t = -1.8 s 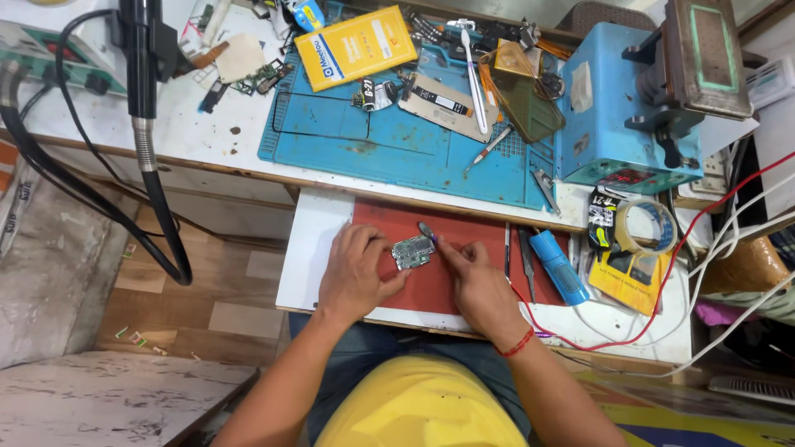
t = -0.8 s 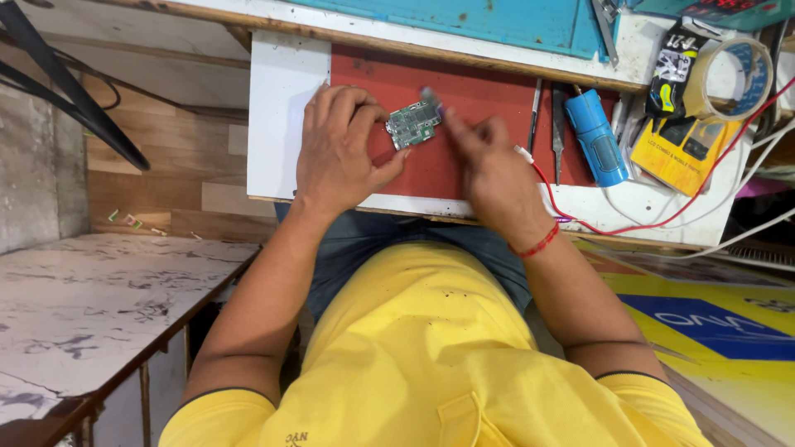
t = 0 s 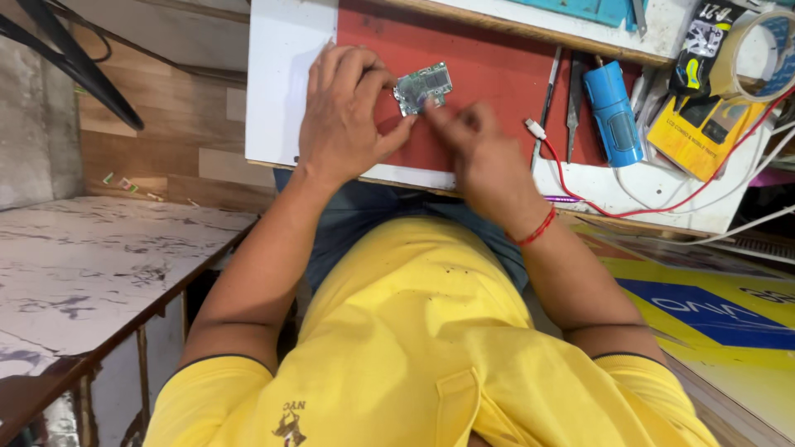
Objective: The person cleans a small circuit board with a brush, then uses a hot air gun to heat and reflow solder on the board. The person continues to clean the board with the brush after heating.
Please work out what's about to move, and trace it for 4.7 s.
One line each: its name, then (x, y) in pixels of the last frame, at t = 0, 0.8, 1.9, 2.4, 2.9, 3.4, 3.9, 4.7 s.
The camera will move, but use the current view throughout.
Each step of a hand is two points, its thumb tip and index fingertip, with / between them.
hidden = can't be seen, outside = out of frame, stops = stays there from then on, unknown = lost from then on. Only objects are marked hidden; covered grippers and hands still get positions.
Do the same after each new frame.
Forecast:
small green circuit board: (422, 88) (421, 82) (443, 91) (443, 91) (443, 91) (425, 90) stops
purple and teal toothbrush: (430, 104) (422, 106) outside (629, 147) (520, 101) (461, 75) (452, 96) (447, 96)
left hand: (409, 119)/(389, 83) (405, 115)/(386, 74) (430, 251)/(294, 94) (332, 225)/outside (324, 360)/(74, 155) (416, 121)/(396, 78) (418, 117)/(397, 77) (414, 122)/(389, 77)
right hand: (464, 140)/(434, 97) (452, 151)/(424, 99) outside unknown

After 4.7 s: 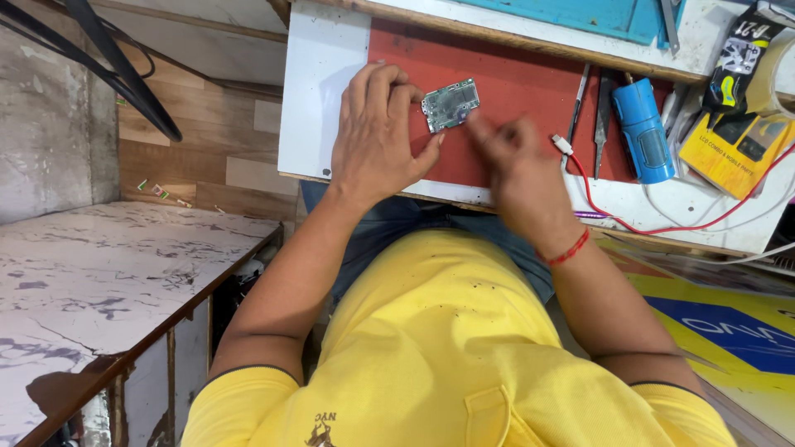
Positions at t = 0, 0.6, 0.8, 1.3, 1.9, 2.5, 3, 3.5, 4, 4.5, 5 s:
purple and teal toothbrush: (468, 115) (452, 133) (482, 103) (480, 96) (460, 124) (457, 111) (456, 124) (457, 125) (455, 128) (454, 129) (451, 123)
right hand: (500, 162)/(468, 121) (500, 167)/(471, 121) (504, 153)/(482, 112) (501, 145)/(480, 103) (497, 165)/(474, 119) (487, 158)/(464, 118) (499, 154)/(472, 114) (498, 154)/(474, 119) (492, 154)/(469, 122) (492, 158)/(468, 124) (491, 159)/(463, 120)

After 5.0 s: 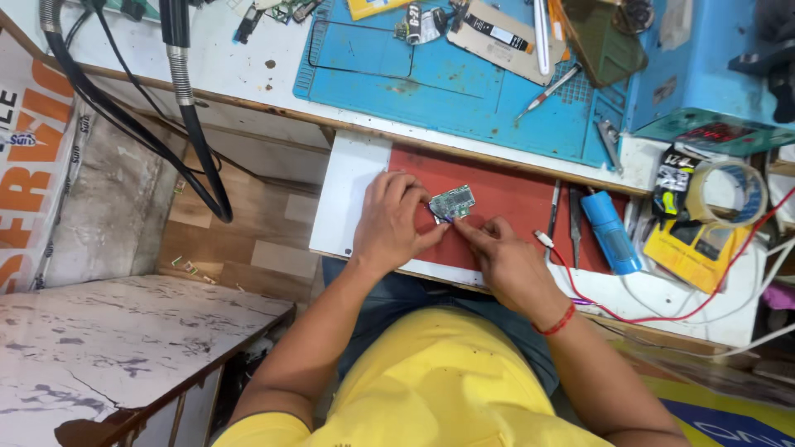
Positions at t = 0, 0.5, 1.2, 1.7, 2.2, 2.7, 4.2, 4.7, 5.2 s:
purple and teal toothbrush: (451, 220) (452, 212) (468, 199) (467, 198) (465, 198) (471, 194) (464, 197) (466, 188) (472, 188)
right hand: (485, 251)/(460, 218) (487, 242)/(461, 211) (491, 236)/(473, 204) (493, 235)/(470, 199) (491, 233)/(466, 198) (491, 233)/(475, 199) (483, 245)/(459, 203) (485, 242)/(464, 200) (490, 232)/(467, 199)

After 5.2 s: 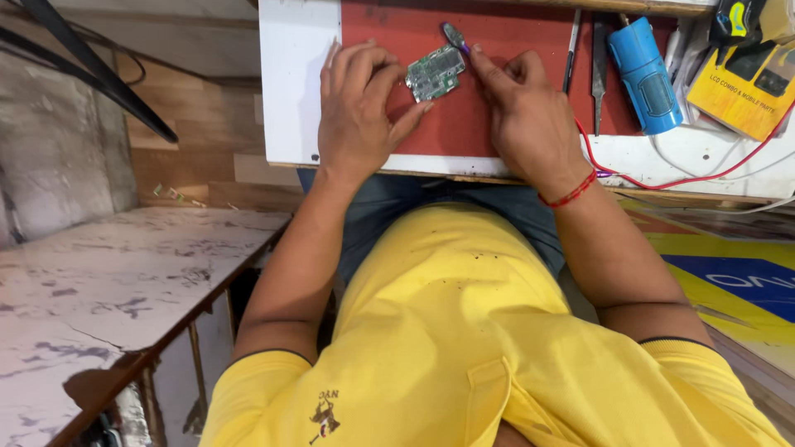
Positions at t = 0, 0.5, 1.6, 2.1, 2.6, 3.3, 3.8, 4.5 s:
purple and teal toothbrush: (466, 50) (468, 53) (455, 79) (443, 88) (448, 86) (434, 94) (431, 96) (445, 75)
left hand: (424, 109)/(401, 76) (426, 106)/(405, 68) (429, 107)/(406, 67) (428, 107)/(404, 65) (424, 106)/(403, 66) (419, 108)/(399, 59) (421, 104)/(400, 65) (426, 104)/(405, 65)
right hand: (494, 109)/(461, 67) (491, 109)/(463, 72) (488, 115)/(459, 80) (480, 118)/(452, 84) (483, 116)/(455, 80) (481, 113)/(445, 77) (485, 121)/(447, 84) (486, 108)/(457, 69)

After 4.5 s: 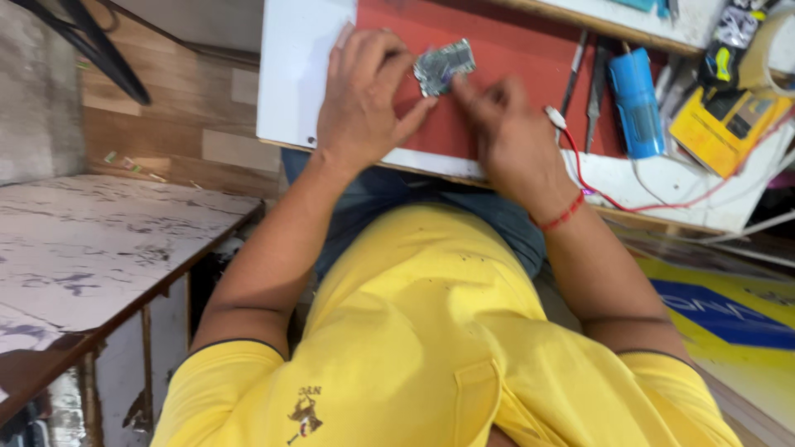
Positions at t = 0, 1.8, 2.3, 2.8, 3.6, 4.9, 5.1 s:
purple and teal toothbrush: (450, 77) (454, 78) (528, 60) (522, 56) (539, 88) stops
black hot air gun handle with hose: hidden hidden hidden outside (450, 59) (332, 103) (341, 117)
left hand: (428, 103)/(413, 60) (431, 115)/(412, 62) (384, 40)/outside outside (422, 142)/(379, 114) (381, 84)/(377, 66) (380, 98)/(373, 81)
right hand: (486, 115)/(464, 72) (482, 122)/(462, 77) (524, 96)/(533, 53) (525, 91)/(526, 60) (445, 106)/(461, 74) (466, 90)/(471, 37) (465, 102)/(461, 51)

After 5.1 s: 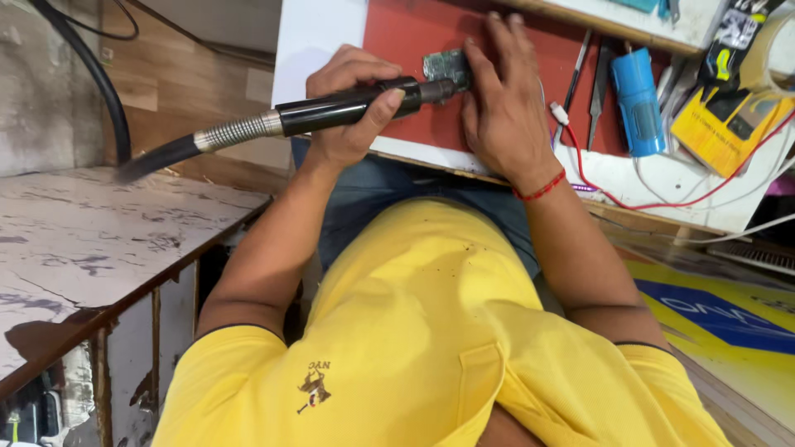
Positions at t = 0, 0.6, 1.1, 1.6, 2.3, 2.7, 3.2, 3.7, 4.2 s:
black hot air gun handle with hose: (354, 106) (352, 100) (348, 87) (352, 96) (357, 102) (350, 92) (361, 111) (353, 97) (342, 87)
left hand: (392, 87)/(386, 72) (403, 94)/(393, 71) (395, 72)/(382, 49) (400, 78)/(388, 58) (411, 95)/(398, 69) (406, 87)/(392, 61) (406, 93)/(395, 75) (399, 78)/(386, 59) (393, 68)/(380, 51)
right hand: (473, 97)/(471, 46) (474, 96)/(488, 41) (466, 90)/(476, 38) (467, 88)/(474, 38) (470, 92)/(478, 42) (471, 90)/(477, 43) (472, 90)/(482, 42) (473, 85)/(479, 37) (472, 85)/(475, 41)

